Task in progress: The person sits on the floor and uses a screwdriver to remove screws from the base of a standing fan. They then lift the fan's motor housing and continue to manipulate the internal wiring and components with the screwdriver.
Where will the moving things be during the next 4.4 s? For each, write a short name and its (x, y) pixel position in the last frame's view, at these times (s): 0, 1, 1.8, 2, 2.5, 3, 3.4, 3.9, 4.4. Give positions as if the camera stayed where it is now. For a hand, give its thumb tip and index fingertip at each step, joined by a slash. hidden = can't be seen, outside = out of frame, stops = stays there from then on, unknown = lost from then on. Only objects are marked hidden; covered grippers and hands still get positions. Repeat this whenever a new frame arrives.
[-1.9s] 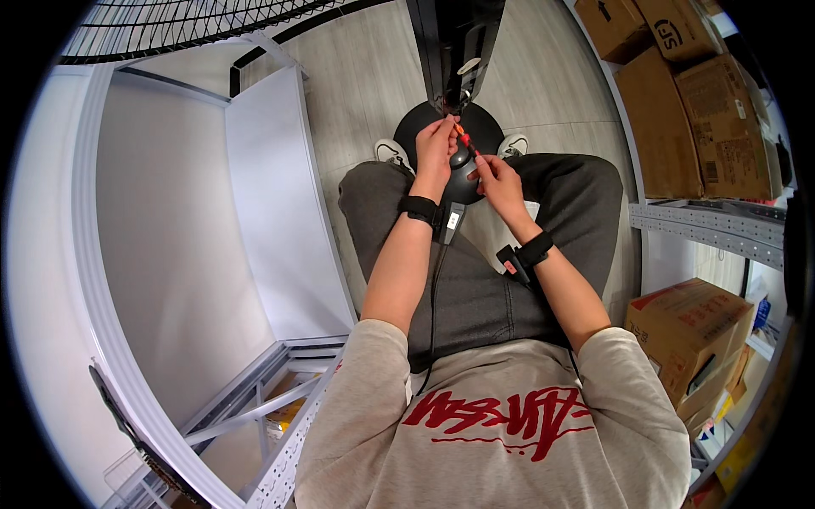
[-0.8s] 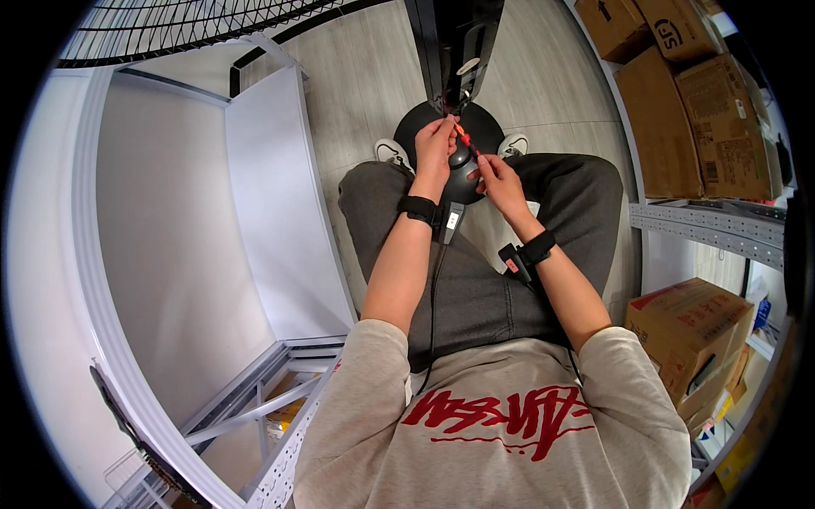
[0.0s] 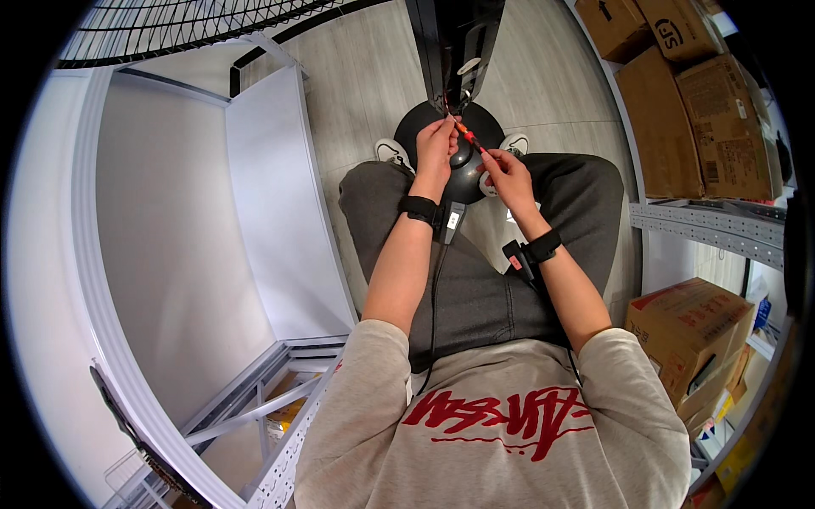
right hand: (484, 156)/(483, 156) (492, 151)/(479, 170) (494, 154)/(486, 176) stops

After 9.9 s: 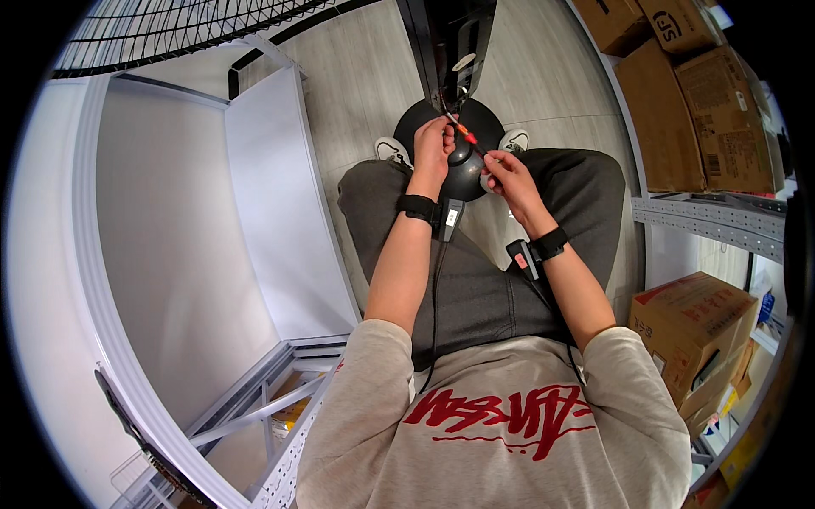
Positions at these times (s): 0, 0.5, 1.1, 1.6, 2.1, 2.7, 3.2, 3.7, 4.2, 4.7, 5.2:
red and black screwdriver: (474, 143) (482, 151) (510, 134) (504, 122) stops
left hand: (445, 118)/(456, 117) (443, 116)/(453, 116) (439, 121)/(446, 120) (443, 120)/(451, 117) (450, 117)/(457, 119) (456, 119)/(463, 122) (460, 121)/(465, 122) (483, 107)/(486, 116) (491, 109)/(491, 116) stops
right hand: (487, 158)/(484, 157) (497, 167)/(492, 167) (524, 147)/(517, 150) (519, 133)/(512, 136) (513, 130)/(507, 133) (512, 127)/(505, 134) (513, 122)/(503, 135) (506, 130)/(502, 128) (515, 129)/(503, 153) (515, 127)/(507, 149) (509, 131)/(505, 151)

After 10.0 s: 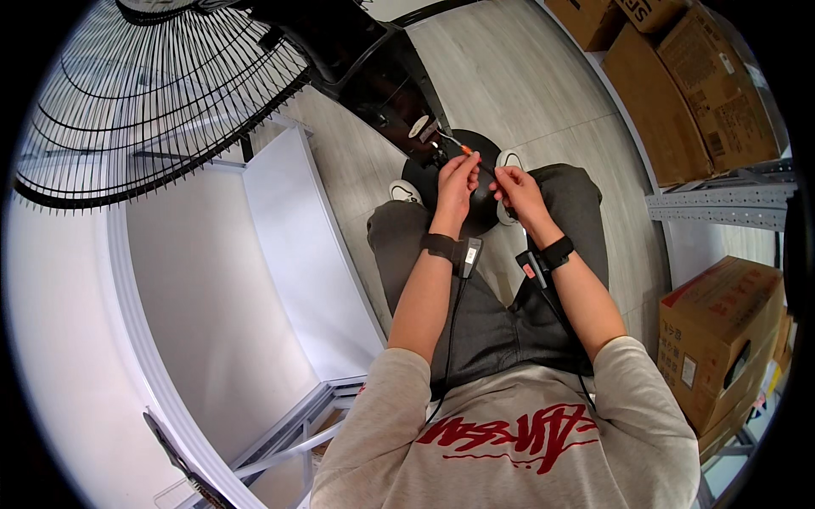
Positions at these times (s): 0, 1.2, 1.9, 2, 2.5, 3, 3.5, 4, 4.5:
red and black screwdriver: (484, 165) (502, 192) (499, 223) (504, 225) (509, 236) (513, 243) (490, 218) (476, 218) (472, 219)
handful of small metal screws: hidden (456, 176) (415, 222) (418, 225) (428, 235) (431, 229) (429, 215) (429, 224) (429, 225)
left hand: (474, 154)/(475, 159) (451, 161)/(458, 157) (397, 207)/(405, 195) (399, 211)/(407, 196) (411, 219)/(414, 197) (415, 221)/(424, 211) (414, 205)/(425, 200) (416, 211)/(427, 210) (417, 211)/(426, 210)
right hand: (497, 169)/(492, 175) (523, 198)/(522, 204) (524, 219)/(524, 215) (533, 225)/(532, 219) (542, 234)/(539, 228) (546, 243)/(545, 235) (514, 212)/(512, 212) (495, 212)/(495, 211) (491, 216)/(491, 212)

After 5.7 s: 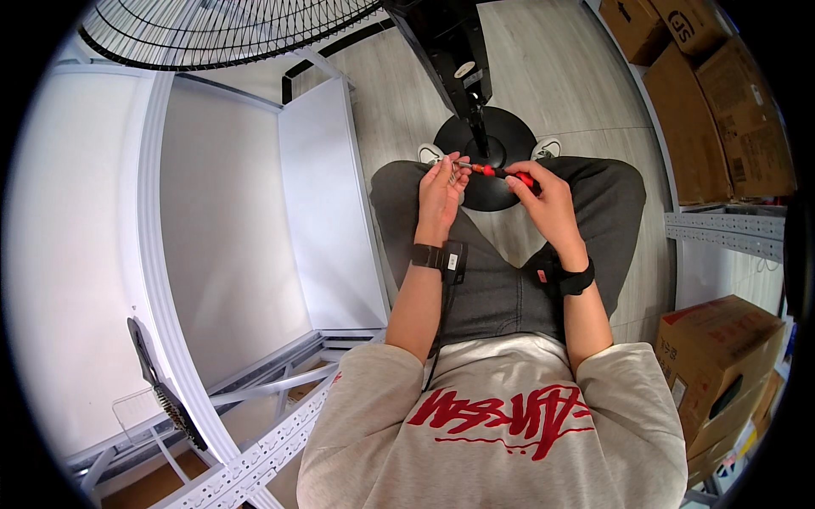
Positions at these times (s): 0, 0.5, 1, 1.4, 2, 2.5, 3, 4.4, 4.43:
red and black screwdriver: (498, 173) (493, 174) (515, 162) (498, 176) (504, 171) (506, 170) (507, 171) (499, 175) (499, 175)
right hand: (512, 181)/(512, 169) (509, 182)/(510, 173) (532, 166)/(529, 161) (515, 177)/(515, 174) (520, 175)/(520, 170) (524, 172)/(522, 168) (524, 173)/(522, 168) (514, 177)/(513, 172) (513, 177)/(513, 172)

